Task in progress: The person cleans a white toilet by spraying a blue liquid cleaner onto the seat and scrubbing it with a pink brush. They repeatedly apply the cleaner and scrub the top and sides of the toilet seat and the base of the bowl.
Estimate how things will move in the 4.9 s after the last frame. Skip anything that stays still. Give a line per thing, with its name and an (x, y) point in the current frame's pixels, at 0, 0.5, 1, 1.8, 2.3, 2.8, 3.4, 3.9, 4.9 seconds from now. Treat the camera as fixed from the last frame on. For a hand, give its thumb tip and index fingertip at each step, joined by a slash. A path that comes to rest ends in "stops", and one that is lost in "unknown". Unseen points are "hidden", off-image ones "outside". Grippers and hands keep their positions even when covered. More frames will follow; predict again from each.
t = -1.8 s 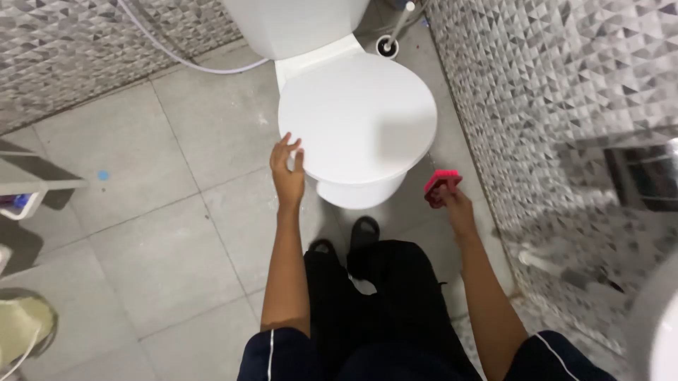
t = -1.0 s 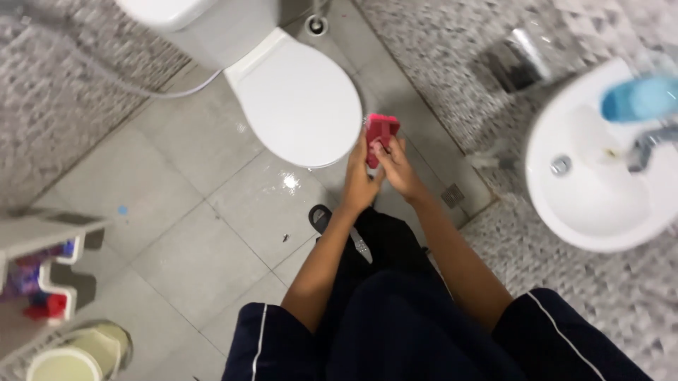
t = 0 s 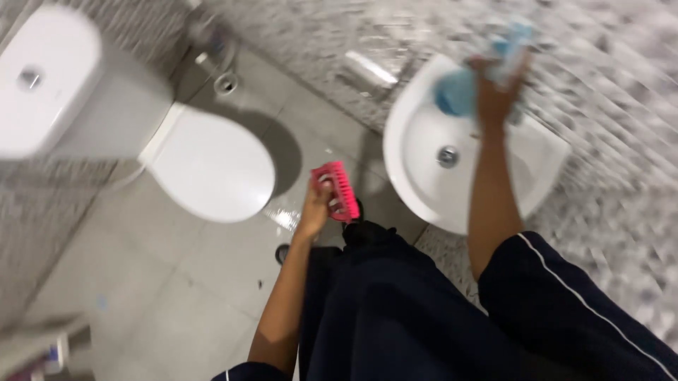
pink scrub brush: (337, 192) (216, 237) (178, 271) (205, 268) (227, 259) (275, 212) (343, 194) (298, 206) (185, 264)
blue spray bottle: (471, 83) (279, 143) (139, 255) (191, 244) (211, 234) (256, 196) (425, 123) (421, 116) (272, 192)
left hand: (327, 180)/(330, 171) (198, 237)/(203, 228) (164, 269)/(169, 263) (192, 263)/(197, 258) (213, 254)/(219, 250) (264, 199)/(273, 191) (337, 179)/(343, 172) (286, 193)/(291, 189) (194, 252)/(190, 248)
right hand: (482, 68)/(509, 50) (292, 85)/(283, 80) (109, 224)/(118, 225) (169, 222)/(177, 218) (188, 207)/(202, 206) (279, 154)/(284, 154) (455, 99)/(484, 85) (445, 91)/(501, 82) (182, 312)/(156, 275)

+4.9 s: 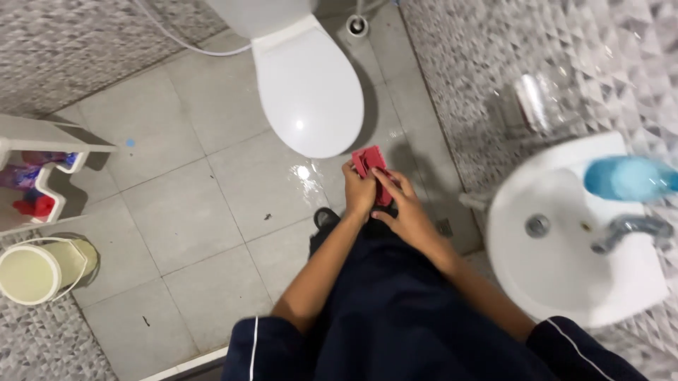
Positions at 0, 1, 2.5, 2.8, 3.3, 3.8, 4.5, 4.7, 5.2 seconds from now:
pink scrub brush: (374, 175) (321, 123) (291, 90) (341, 59) (317, 76) (285, 100) (317, 99) (313, 87) (341, 112)
left hand: (372, 167)/(358, 160) (311, 140)/(299, 129) (311, 137)/(302, 130) (310, 138)/(300, 130) (309, 139)/(299, 130) (304, 140)/(300, 130) stops
right hand: (371, 218)/(373, 172) (320, 132)/(320, 112) (290, 98)/(294, 82) (337, 66)/(346, 45) (316, 83)/(325, 74) (285, 108)/(278, 90) (315, 105)/(317, 86) (313, 95)/(311, 75) (339, 120)/(342, 99)

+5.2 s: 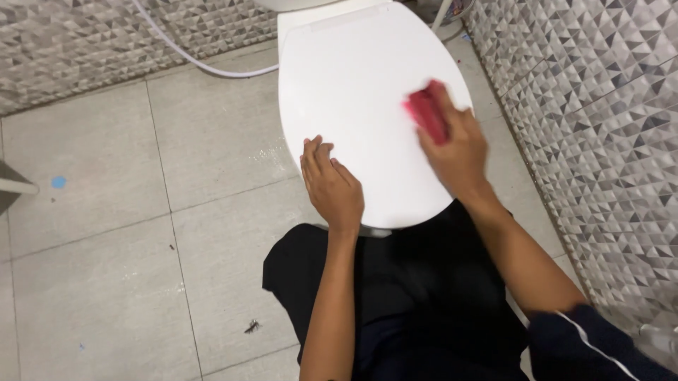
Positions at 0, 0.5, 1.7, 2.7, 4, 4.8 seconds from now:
pink scrub brush: (429, 114) (449, 79) (314, 120) (324, 99) (378, 141) (484, 47)
left hand: (332, 160)/(331, 144) (332, 158)/(334, 145) (338, 155)/(312, 143) (336, 152)/(316, 143) (333, 148)/(316, 139) (344, 143)/(322, 132)
right hand: (419, 132)/(440, 84) (440, 98)/(465, 47) (318, 123)/(318, 87) (323, 119)/(323, 84) (378, 154)/(382, 111) (473, 57)/(506, 19)

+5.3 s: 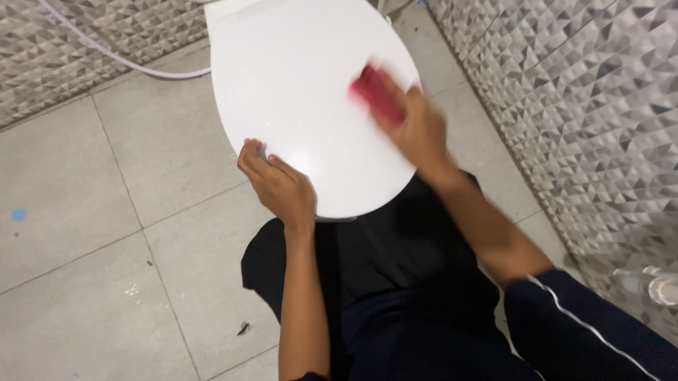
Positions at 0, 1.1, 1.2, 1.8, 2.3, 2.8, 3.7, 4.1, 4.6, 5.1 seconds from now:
pink scrub brush: (378, 95) (337, 65) (320, 88) (211, 53) (204, 85) outside (294, 80) (276, 142) (401, 68) (415, 98)
left hand: (268, 156)/(250, 141) (262, 156)/(255, 139) (263, 157)/(246, 138) (265, 156)/(252, 154) (266, 148)/(252, 146) (269, 151)/(254, 147) (258, 157)/(246, 151) (232, 165)/(225, 156) (279, 141)/(291, 131) (279, 126)/(288, 124)
right hand: (373, 115)/(386, 70) (327, 94)/(347, 73) (321, 99)/(332, 50) (223, 81)/(185, 37) (211, 89)/(219, 59) outside (296, 102)/(307, 69) (281, 163)/(267, 114) (395, 87)/(417, 41) (398, 120)/(417, 79)

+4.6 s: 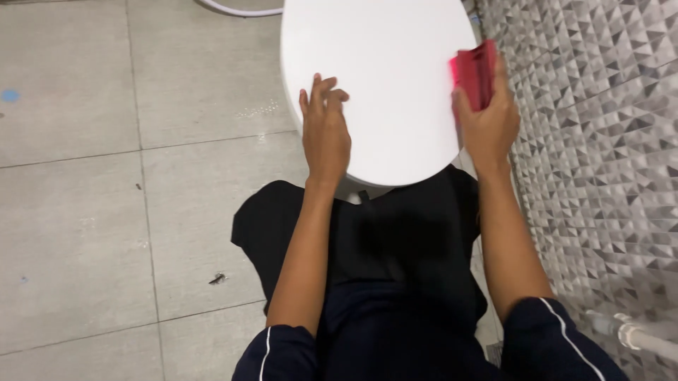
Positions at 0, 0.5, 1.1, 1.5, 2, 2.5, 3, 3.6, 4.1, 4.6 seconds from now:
pink scrub brush: (474, 77) (475, 109) (483, 115) (477, 76) outside outside outside (349, 1) (474, 7) (468, 36)
left hand: (330, 109)/(345, 103) (337, 94)/(346, 95) (336, 93)/(347, 94) (330, 93)/(343, 86) (326, 95)/(338, 89) (327, 92)/(338, 85) stops
right hand: (460, 93)/(499, 57) (452, 125)/(484, 93) (463, 125)/(506, 100) (462, 88)/(499, 52) (422, 14)/outside outside outside (345, 25)/outside (455, 25)/(486, 9) (448, 56)/(474, 47)

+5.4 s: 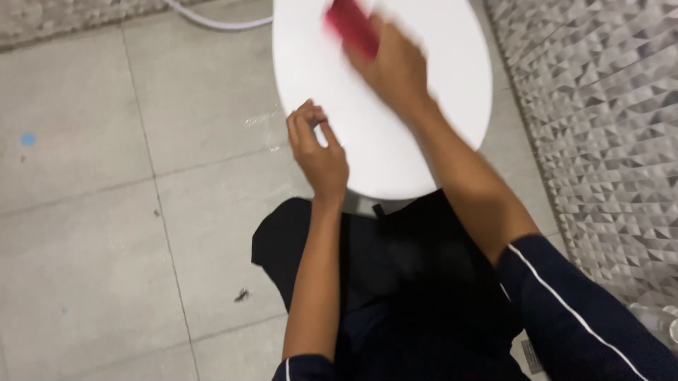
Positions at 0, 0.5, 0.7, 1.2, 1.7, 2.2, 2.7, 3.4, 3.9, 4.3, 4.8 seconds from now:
pink scrub brush: (352, 26) (271, 35) (307, 33) (394, 28) (415, 59) (432, 126) (450, 130) (462, 145) (517, 54) outside outside
left hand: (322, 120)/(326, 118) (329, 116)/(332, 119) (325, 115)/(332, 118) (328, 113)/(334, 117) (328, 113)/(332, 117) (328, 113)/(336, 117) (327, 113)/(336, 116) (328, 113)/(337, 116) (332, 113)/(341, 116) (337, 116)/(347, 121) (339, 117)/(350, 120)
right hand: (344, 49)/(364, 23) (274, 51)/(284, 28) (316, 52)/(323, 35) (388, 50)/(408, 21) (407, 79)/(425, 59) (427, 137)/(449, 123) (438, 148)/(459, 142) (448, 163)/(467, 154) (495, 68)/(525, 50) outside outside

